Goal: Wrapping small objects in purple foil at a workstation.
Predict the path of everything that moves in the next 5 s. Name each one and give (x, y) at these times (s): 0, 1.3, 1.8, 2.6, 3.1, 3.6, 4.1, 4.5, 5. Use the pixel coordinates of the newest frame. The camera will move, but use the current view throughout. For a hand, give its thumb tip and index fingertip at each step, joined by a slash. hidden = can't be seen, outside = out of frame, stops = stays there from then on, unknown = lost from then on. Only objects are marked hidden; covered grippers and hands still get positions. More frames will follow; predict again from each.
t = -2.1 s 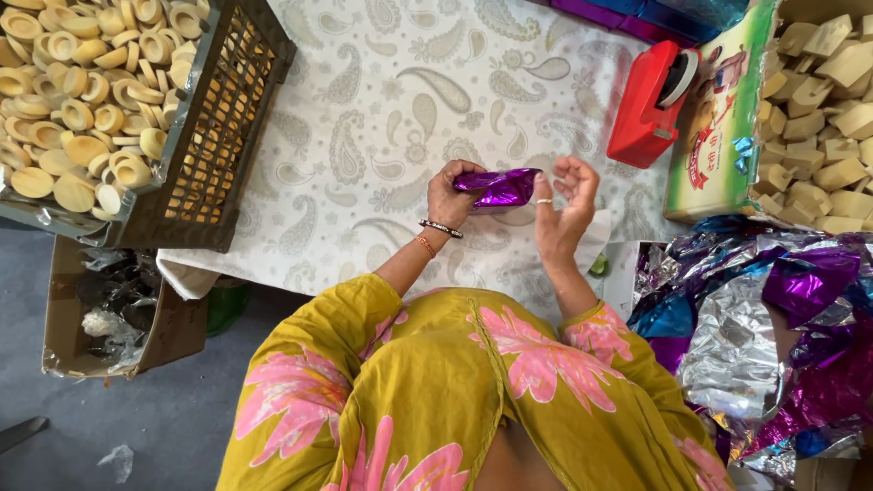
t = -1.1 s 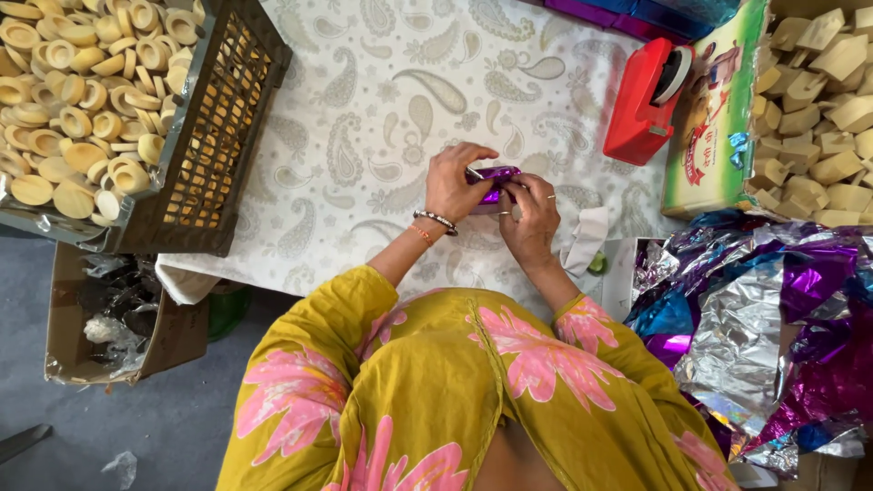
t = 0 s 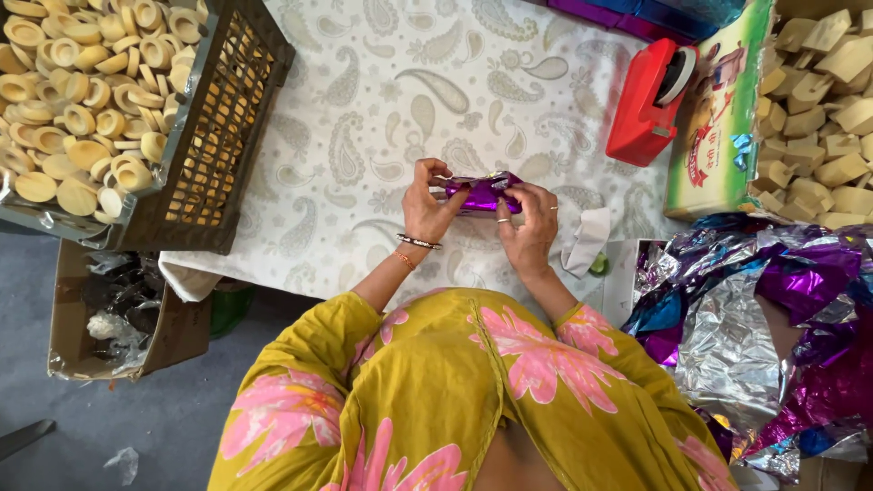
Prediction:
left hand: (466, 190)/(443, 167) (454, 189)/(432, 145) (468, 195)/(462, 189) (482, 195)/(466, 150) (483, 196)/(484, 167) (487, 197)/(486, 169) (487, 165)/(486, 165) (485, 171)/(465, 168) (470, 147)/(470, 128)
right hand: (501, 204)/(510, 192) (501, 202)/(507, 193) (500, 202)/(508, 191) (498, 203)/(503, 190) (499, 194)/(508, 174) (499, 185)/(502, 178) stops

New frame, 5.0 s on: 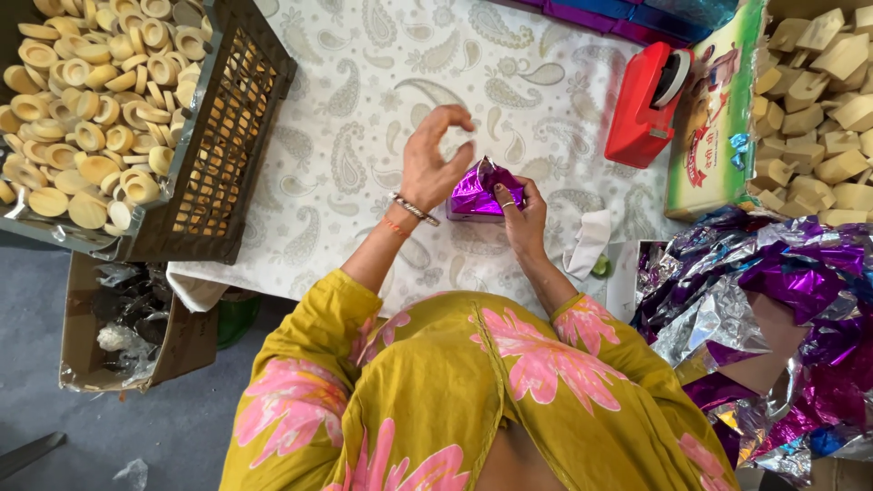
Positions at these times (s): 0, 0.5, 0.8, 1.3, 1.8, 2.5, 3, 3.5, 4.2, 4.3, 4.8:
left hand: (467, 147)/(466, 128) (483, 190)/(480, 164) (482, 191)/(483, 183) (472, 193)/(471, 162) (473, 195)/(477, 186) (469, 201)/(474, 193) (473, 199)/(477, 192) (468, 202)/(477, 181) (472, 204)/(478, 191) (473, 203)/(480, 193) (465, 205)/(472, 181)
right hand: (499, 187)/(503, 179) (497, 185)/(501, 178) (495, 187)/(500, 181) (496, 187)/(496, 180) (501, 201)/(496, 191) (475, 207)/(483, 187) (486, 207)/(486, 201) (499, 208)/(499, 186) (502, 204)/(495, 192) stops

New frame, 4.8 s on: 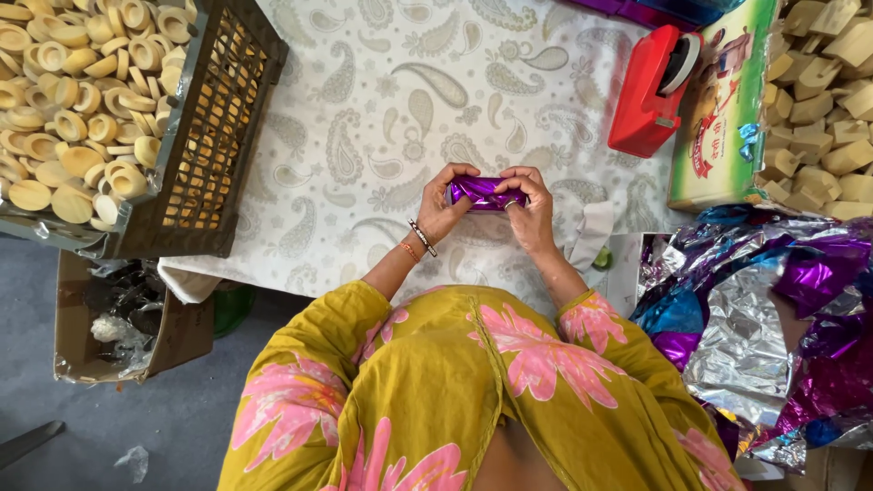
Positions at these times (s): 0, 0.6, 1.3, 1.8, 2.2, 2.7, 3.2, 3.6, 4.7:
left hand: (468, 200)/(476, 175) (472, 197)/(477, 193) (469, 200)/(469, 196) (467, 200)/(468, 196) (466, 199)/(467, 195) (472, 198)/(472, 179) (476, 200)/(471, 182) (470, 201)/(469, 190) (474, 210)/(480, 192)
right hand: (508, 202)/(498, 191) (499, 202)/(499, 194) (503, 209)/(497, 204) (486, 205)/(500, 179) (490, 201)/(499, 184) (500, 195)/(506, 188) (515, 204)/(506, 195) (513, 200)/(507, 195) (508, 209)/(507, 198)

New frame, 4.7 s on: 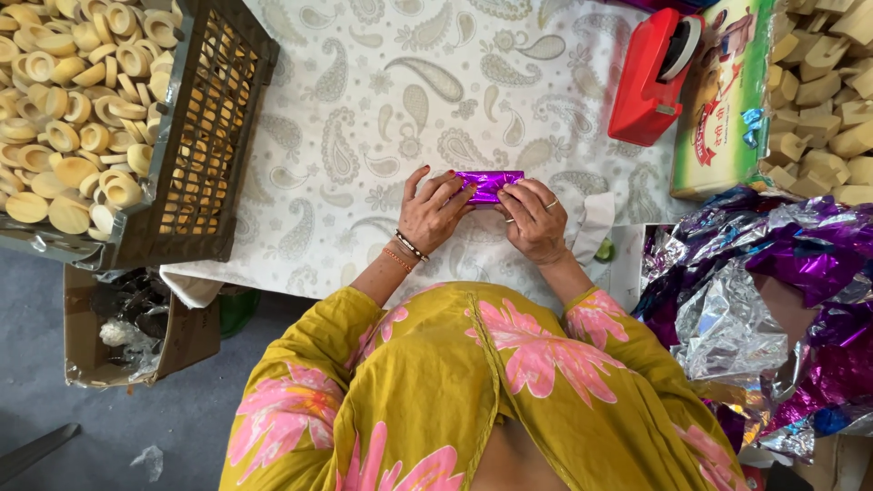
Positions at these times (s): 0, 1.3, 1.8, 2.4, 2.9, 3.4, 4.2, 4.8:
box wrapped in purple foil: (487, 187) (483, 184) (484, 192) (483, 200) (485, 207) (484, 205) (493, 201) (493, 201)
left hand: (469, 206)/(474, 187) (465, 205)/(469, 185) (467, 209)/(470, 190) (466, 218)/(470, 200) (466, 223)/(474, 205) (466, 218)/(477, 199) stops
right hand: (504, 204)/(501, 193) (539, 449)/(523, 429) outside (514, 261)/(512, 239) (496, 237)/(499, 210) (494, 239)/(501, 211) (684, 124)/(684, 121) (660, 118)/(661, 120)

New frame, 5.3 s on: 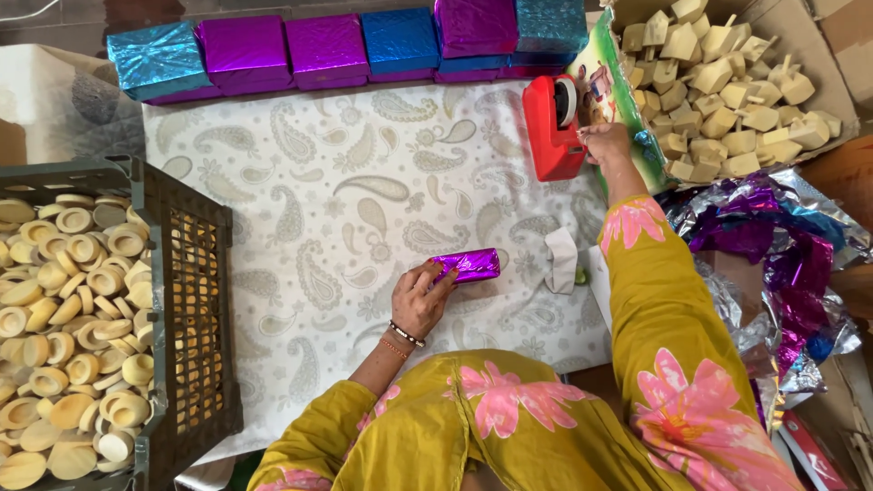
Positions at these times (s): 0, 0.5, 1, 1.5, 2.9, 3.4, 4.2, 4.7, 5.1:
piece of clear tape: hidden hidden hidden hidden hidden (580, 152) (551, 187) (474, 280) (473, 283)
left hand: (451, 286)/(455, 271) (453, 285)/(455, 270) (452, 285)/(456, 270) (452, 284)/(455, 269) (452, 285)/(455, 270) (451, 285)/(454, 270) (457, 289)/(458, 275) (458, 296)/(462, 282) (459, 301)/(463, 288)
right hand: (580, 134)/(580, 132) (579, 153)/(584, 148) (578, 157)/(583, 156) (601, 129)/(583, 157) (581, 148)/(577, 155) (577, 155)/(577, 159) (555, 189)/(552, 193) (481, 278)/(478, 282) (478, 283)/(480, 290)

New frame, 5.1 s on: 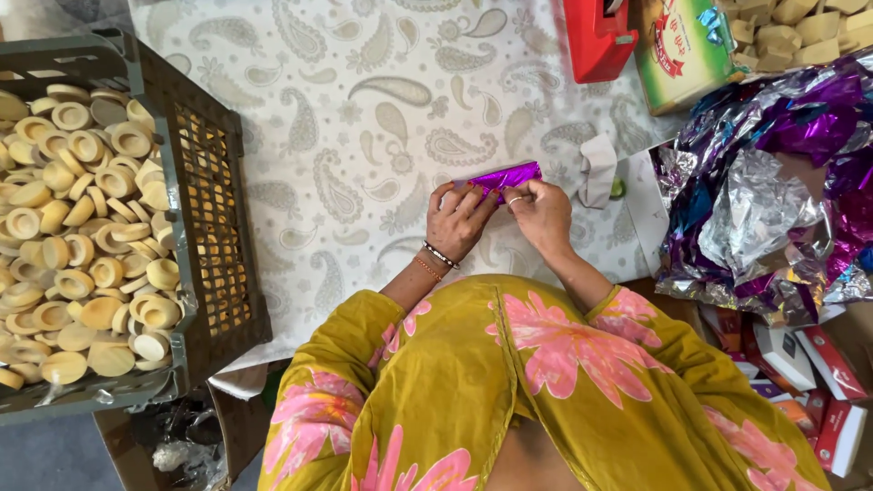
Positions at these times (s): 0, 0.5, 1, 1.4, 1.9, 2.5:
left hand: (489, 207)/(495, 192) (491, 209)/(496, 193) (490, 206)/(493, 189) (483, 198)/(483, 171) (487, 204)/(472, 149) (481, 217)/(495, 192)
right hand: (508, 190)/(510, 198) (508, 196)/(520, 204) (518, 208)/(532, 226) (527, 220)/(536, 230) (519, 229)/(529, 231) (554, 191)/(528, 206)

